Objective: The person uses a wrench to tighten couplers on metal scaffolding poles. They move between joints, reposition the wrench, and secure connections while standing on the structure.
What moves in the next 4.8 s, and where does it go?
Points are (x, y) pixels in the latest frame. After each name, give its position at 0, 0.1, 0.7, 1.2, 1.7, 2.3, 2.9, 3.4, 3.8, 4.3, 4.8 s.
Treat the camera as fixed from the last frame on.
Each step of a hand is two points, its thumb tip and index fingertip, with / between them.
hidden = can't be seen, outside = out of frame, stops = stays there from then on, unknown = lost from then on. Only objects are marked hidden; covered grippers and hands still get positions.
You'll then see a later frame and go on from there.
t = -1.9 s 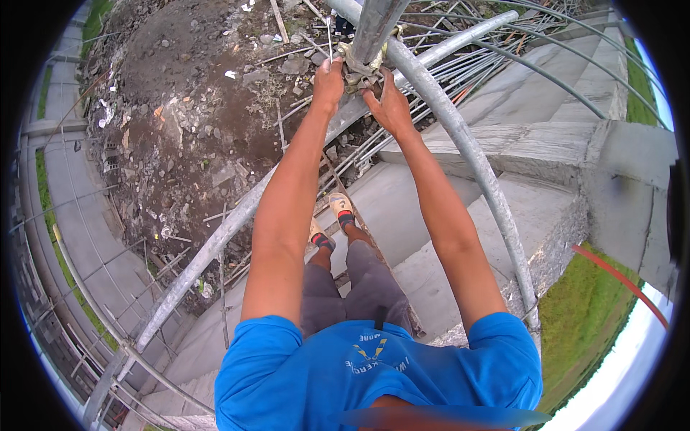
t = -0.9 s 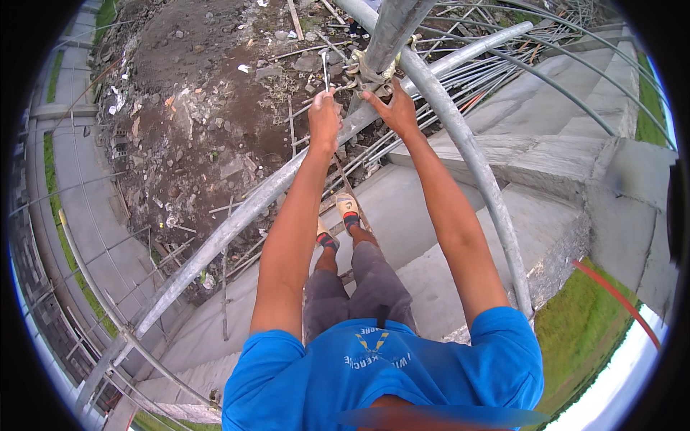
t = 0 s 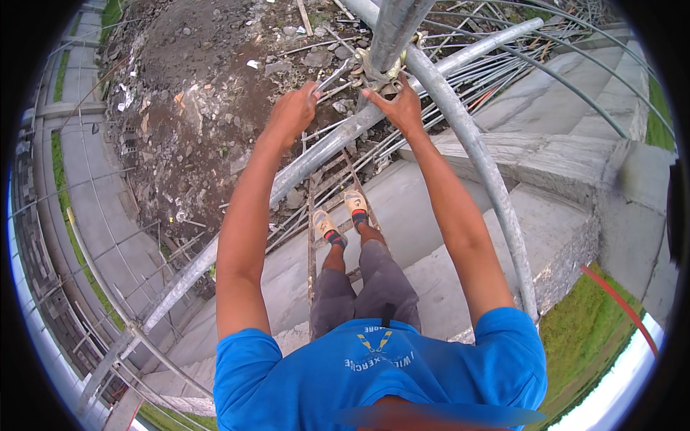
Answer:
silver metal wrench: (330, 80) (330, 73) (335, 71) (320, 74) (349, 71) (339, 82) (332, 73) (347, 68) (342, 80) (330, 71) hidden
left hand: (315, 93)/(313, 91) (310, 88)/(309, 83) (310, 78)/(314, 72) (314, 90)/(312, 88) (322, 63)/(317, 62) (323, 93)/(326, 83) (316, 79)/(313, 75) (326, 60)/(324, 59) (333, 92)/(332, 84) (316, 82)/(310, 82) (322, 57)/(318, 58)

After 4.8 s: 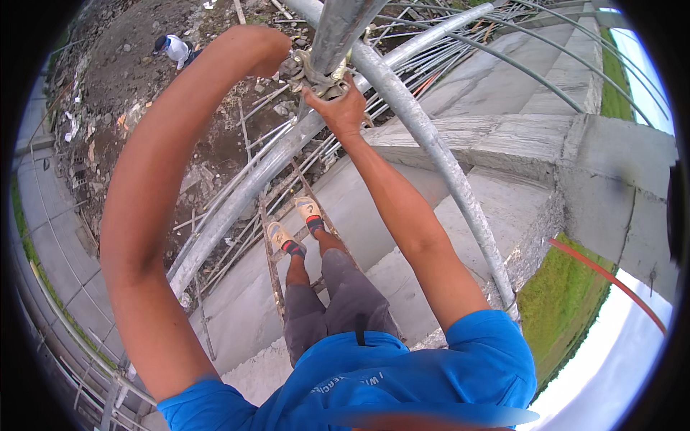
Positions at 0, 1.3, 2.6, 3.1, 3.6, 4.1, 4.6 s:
silver metal wrench: hidden hidden hidden (277, 77) (278, 60) stops
left hand: (258, 63)/(253, 64) (264, 67)/(264, 67) (266, 71)/(264, 73) (274, 93)/(272, 89) (304, 67)/(287, 81) (298, 70)/(292, 80) (298, 68)/(288, 82)

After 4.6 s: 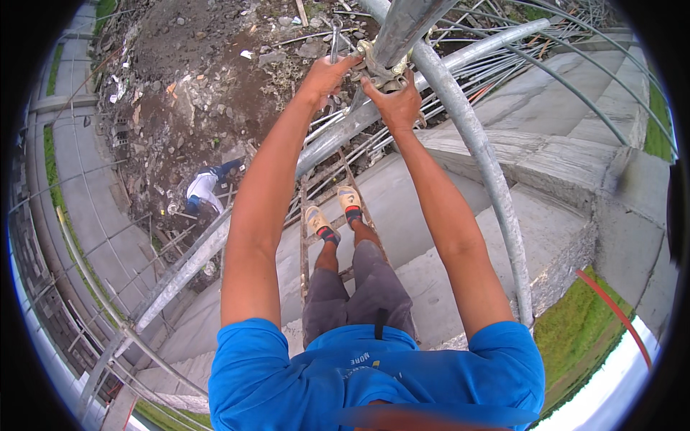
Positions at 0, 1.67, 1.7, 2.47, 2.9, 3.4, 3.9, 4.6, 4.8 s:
silver metal wrench: (334, 47) (339, 76) (341, 76) (339, 63) (333, 72) (323, 67) (330, 69) (338, 72) (327, 72)
left hand: (359, 59)/(348, 71) (328, 88)/(324, 84) (332, 89)/(328, 86) (314, 63)/(311, 62) (314, 83)/(309, 80) (316, 83)/(310, 86) (323, 63)/(315, 64) (329, 84)/(327, 81) (318, 83)/(310, 87)

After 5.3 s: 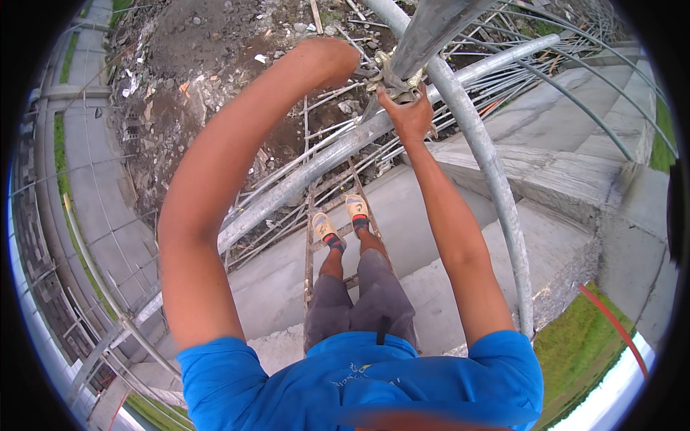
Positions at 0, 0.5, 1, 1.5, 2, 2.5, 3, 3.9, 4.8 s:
silver metal wrench: (361, 73) (356, 85) (344, 81) (372, 62) (354, 85) (350, 78) (347, 80) (352, 76) (335, 78)
left hand: (331, 72)/(331, 72) (343, 98)/(339, 95) (330, 93)/(322, 95) (346, 65)/(331, 64) (342, 93)/(341, 91) (322, 87)/(316, 89) (326, 89)/(319, 88) (332, 80)/(320, 79) (329, 93)/(322, 96)

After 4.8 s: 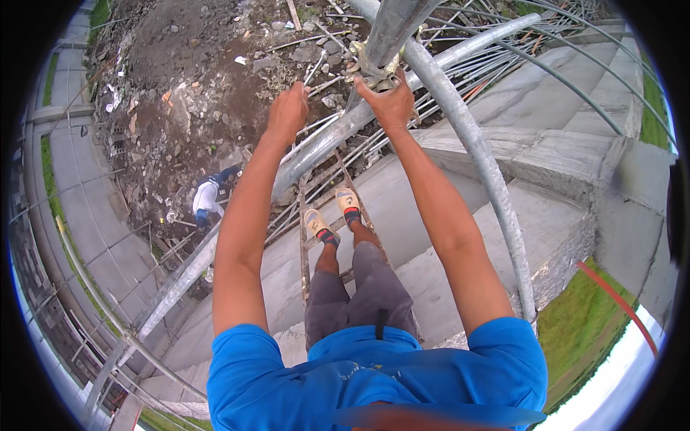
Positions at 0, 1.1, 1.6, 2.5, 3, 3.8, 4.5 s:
silver metal wrench: (313, 72) (328, 74) (319, 72) (328, 83) (329, 70) (313, 65) (338, 59)
left hand: (308, 88)/(301, 92) (320, 80)/(315, 85) (304, 83)/(295, 84) (317, 84)/(310, 89) (312, 77)/(306, 67) (309, 82)/(303, 87) (310, 68)/(303, 68)

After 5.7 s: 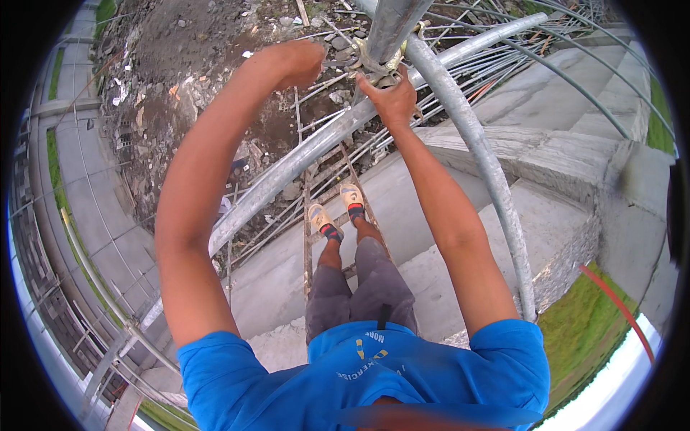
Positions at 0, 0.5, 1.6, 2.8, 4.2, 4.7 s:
silver metal wrench: (335, 64) (329, 74) (262, 126) (327, 63) (299, 283) (291, 341)
left hand: (312, 71)/(302, 72) (318, 88)/(310, 85) (274, 137)/(284, 139) (310, 70)/(301, 69) (298, 298)/(295, 295) (298, 351)/(297, 351)
right hand: (356, 78)/(398, 63) (356, 84)/(396, 63) (399, 64)/(397, 49) (368, 84)/(393, 62) unknown

